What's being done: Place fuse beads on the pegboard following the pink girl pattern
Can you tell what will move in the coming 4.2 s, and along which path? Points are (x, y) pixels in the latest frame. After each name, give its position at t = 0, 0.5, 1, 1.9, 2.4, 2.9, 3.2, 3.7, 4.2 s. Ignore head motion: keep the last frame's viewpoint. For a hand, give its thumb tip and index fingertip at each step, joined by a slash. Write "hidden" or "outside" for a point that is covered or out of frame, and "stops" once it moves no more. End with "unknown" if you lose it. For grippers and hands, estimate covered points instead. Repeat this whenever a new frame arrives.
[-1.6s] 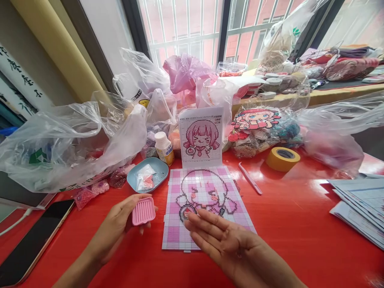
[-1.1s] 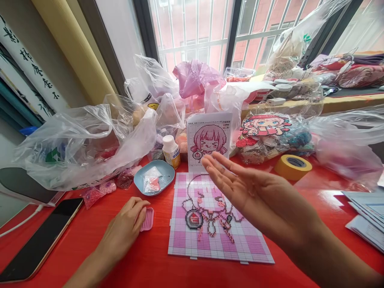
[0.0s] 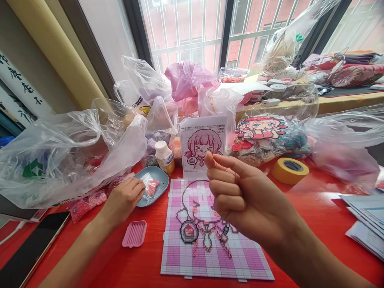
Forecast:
small bag of coral-pink beads: (151, 187) (152, 185) (162, 169) (186, 173) (181, 183) (173, 191) (192, 198) (203, 196) (216, 211)
left hand: (143, 190)/(147, 192) (145, 189)/(150, 194) (150, 173)/(153, 173) (177, 172)/(182, 173) (167, 158)/(161, 159) (168, 153)/(162, 158) (191, 166)/(184, 170) (228, 201)/(227, 184) (243, 213)/(239, 204)
right hand: (213, 160)/(218, 156) (227, 147)/(239, 146) (186, 173)/(186, 180) (176, 181)/(190, 191) (168, 199)/(182, 201) (179, 179)/(176, 178) (195, 170)/(198, 177) (209, 156)/(214, 161) (235, 136)/(230, 158)

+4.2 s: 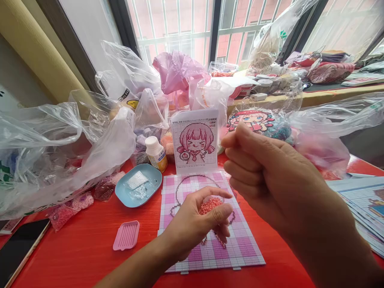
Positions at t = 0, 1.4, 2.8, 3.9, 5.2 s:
small bag of coral-pink beads: (211, 206) (213, 198) (204, 206) (214, 219) (228, 239)
left hand: (237, 205)/(232, 197) (238, 202)/(237, 214) (238, 206)/(226, 205) (255, 245)/(232, 222) (273, 276)/(248, 245)
right hand: (229, 125)/(225, 149) (213, 156)/(213, 154) (206, 186)/(206, 192) (242, 124)/(233, 162) (230, 123)/(210, 157)

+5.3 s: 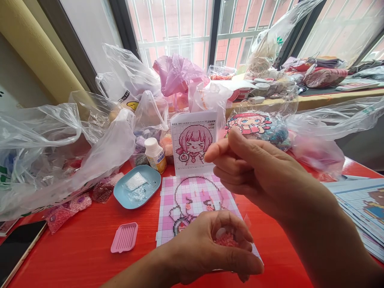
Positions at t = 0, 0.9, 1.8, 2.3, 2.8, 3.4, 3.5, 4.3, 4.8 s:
small bag of coral-pink beads: (227, 240) (226, 240) (226, 239) (225, 238) (224, 237) (225, 237) (225, 237) (203, 188) (189, 189)
left hand: (269, 275)/(246, 246) (274, 276)/(245, 243) (279, 277)/(247, 245) (282, 277)/(245, 244) (268, 272)/(245, 243) (268, 274)/(244, 244) (268, 274)/(244, 244) (205, 174)/(215, 183) (182, 166)/(186, 161)
right hand: (229, 126)/(209, 159) (229, 123)/(236, 182) (234, 121)/(220, 165) (235, 120)/(218, 164) (241, 114)/(218, 162) (227, 159)/(215, 136) (227, 161)/(214, 137) (199, 163)/(204, 175) (200, 169)/(199, 160)

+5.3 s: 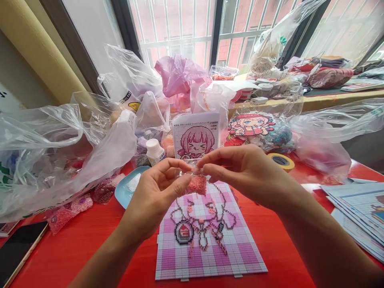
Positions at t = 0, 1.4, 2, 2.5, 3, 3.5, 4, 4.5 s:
small bag of brown beads with yellow sticker: hidden hidden hidden hidden (142, 149) (135, 122) (184, 198) (200, 214)
large translucent plastic bag with green print: (62, 162) (68, 159) (78, 159) (78, 159) (72, 153) (56, 158) (74, 164) (74, 164)
left hand: (194, 173)/(192, 172) (135, 161)/(132, 155) (155, 156)/(153, 151) (154, 156)/(152, 150) (147, 145)/(144, 141) (132, 125)/(137, 123) (167, 205)/(172, 214) (192, 218)/(190, 198)
right hand: (202, 170)/(197, 171) (199, 170)/(195, 163) (202, 168)/(197, 160) (204, 168)/(197, 159) (202, 167)/(196, 161) (205, 165)/(196, 158) (189, 197)/(178, 180) (206, 219)/(197, 213)

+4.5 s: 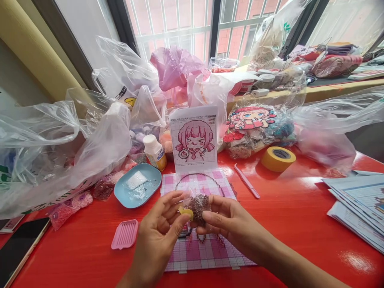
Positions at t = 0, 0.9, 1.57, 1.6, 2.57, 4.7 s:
small bag of brown beads with yellow sticker: (196, 209) (204, 219) (208, 229) (208, 229) (209, 236) hidden
left hand: (187, 212)/(185, 193) (185, 228)/(198, 219) (188, 230)/(196, 240) (188, 230)/(195, 241) unknown
right hand: (201, 214)/(193, 208) (201, 220)/(201, 217) (201, 226)/(204, 222) (201, 227)/(204, 223) (199, 233)/(199, 223) unknown

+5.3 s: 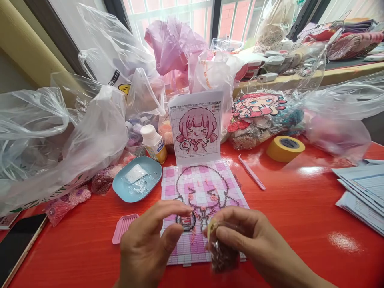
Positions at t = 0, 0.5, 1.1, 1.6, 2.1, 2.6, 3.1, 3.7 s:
small bag of brown beads with yellow sticker: (223, 247) (206, 244) (202, 230) (202, 227) (198, 232) (199, 235) (201, 238) (205, 241)
left hand: (185, 232)/(192, 222) (204, 226)/(206, 238) (218, 240)/(216, 228) (212, 234)/(208, 228) (217, 237)/(215, 226) (218, 241)/(218, 229) (220, 246)/(218, 238) (223, 249)/(223, 232)
right hand: (216, 233)/(212, 236) (210, 238)/(213, 234) (219, 237)/(214, 231) (219, 231)/(216, 208) (220, 228)/(213, 227) (215, 228)/(217, 227) (222, 227)/(215, 231) (222, 228)/(216, 232)

